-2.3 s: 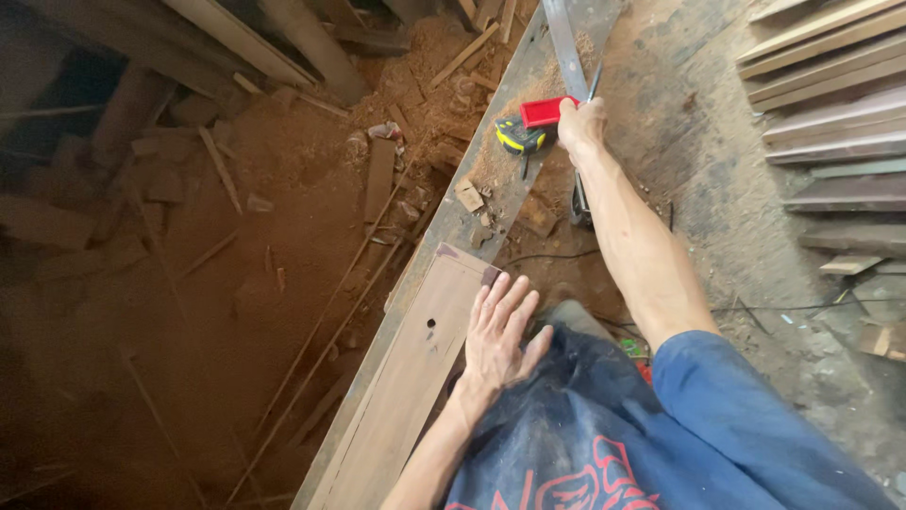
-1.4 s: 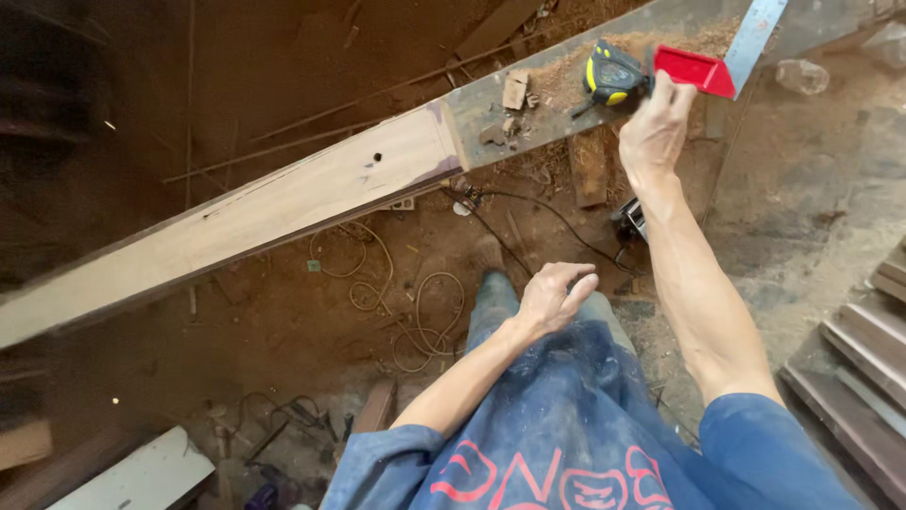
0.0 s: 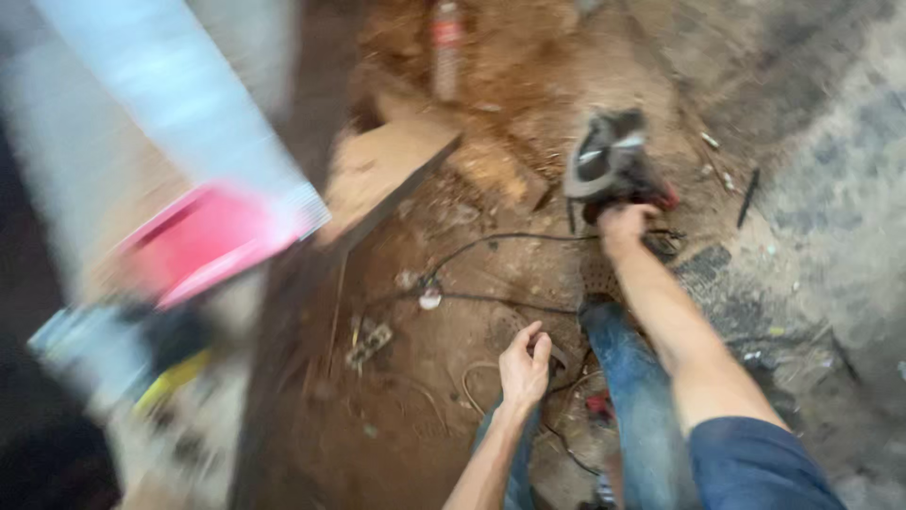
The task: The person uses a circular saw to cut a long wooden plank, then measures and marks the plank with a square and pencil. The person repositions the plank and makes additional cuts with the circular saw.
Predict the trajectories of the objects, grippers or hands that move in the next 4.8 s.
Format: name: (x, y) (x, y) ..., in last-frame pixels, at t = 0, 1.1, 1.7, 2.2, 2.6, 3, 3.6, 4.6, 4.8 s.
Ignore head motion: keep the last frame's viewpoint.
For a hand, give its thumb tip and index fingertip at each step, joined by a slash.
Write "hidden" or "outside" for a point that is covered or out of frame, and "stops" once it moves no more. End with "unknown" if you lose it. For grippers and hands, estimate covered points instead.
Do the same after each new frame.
circular saw: (612, 164) outside outside outside outside outside outside outside outside
left hand: (547, 337)/(539, 324) outside outside outside outside outside outside unknown
right hand: (608, 224)/(613, 217) outside outside outside outside outside outside outside outside

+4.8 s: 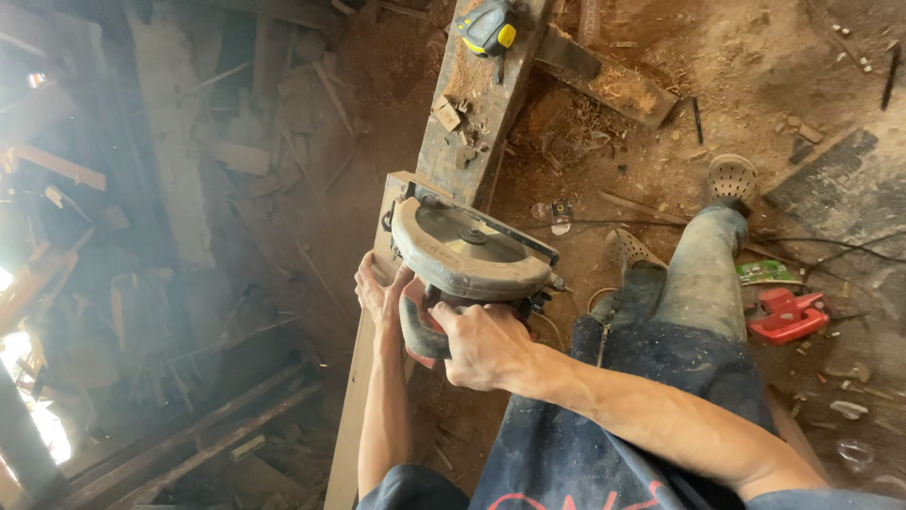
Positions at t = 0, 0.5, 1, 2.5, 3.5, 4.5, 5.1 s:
circular saw: (467, 262) (462, 261) (458, 257) (442, 248) (426, 238) (416, 230) (417, 233)
long wooden plank: (362, 351) (358, 353) (355, 357) (350, 373) (339, 373) (332, 380) (316, 385)
left hand: (412, 266)/(370, 253) (411, 263)/(372, 254) (409, 260)/(374, 254) (397, 254)/(376, 255) (389, 249)/(380, 257) stops
right hand: (448, 354)/(436, 314) (444, 349)/(432, 314) (443, 348)/(430, 313) (427, 337)/(417, 307) (408, 322)/(398, 291) (401, 318)/(394, 287) (408, 327)/(397, 285)

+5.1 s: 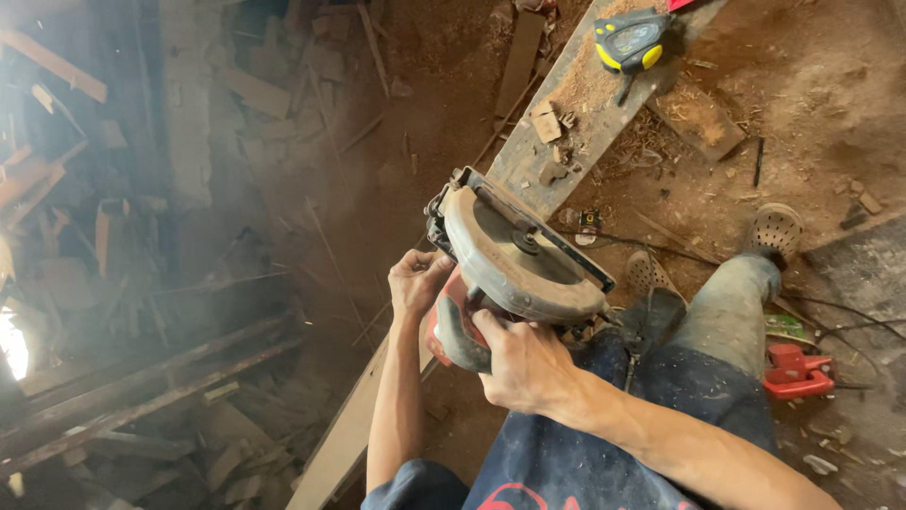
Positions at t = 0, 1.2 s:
circular saw: (510, 266) (452, 257)
long wooden plank: (361, 404) (332, 459)
left hand: (448, 257)/(439, 261) (391, 242)/(438, 247)
right hand: (484, 370)/(478, 320) (448, 324)/(438, 288)

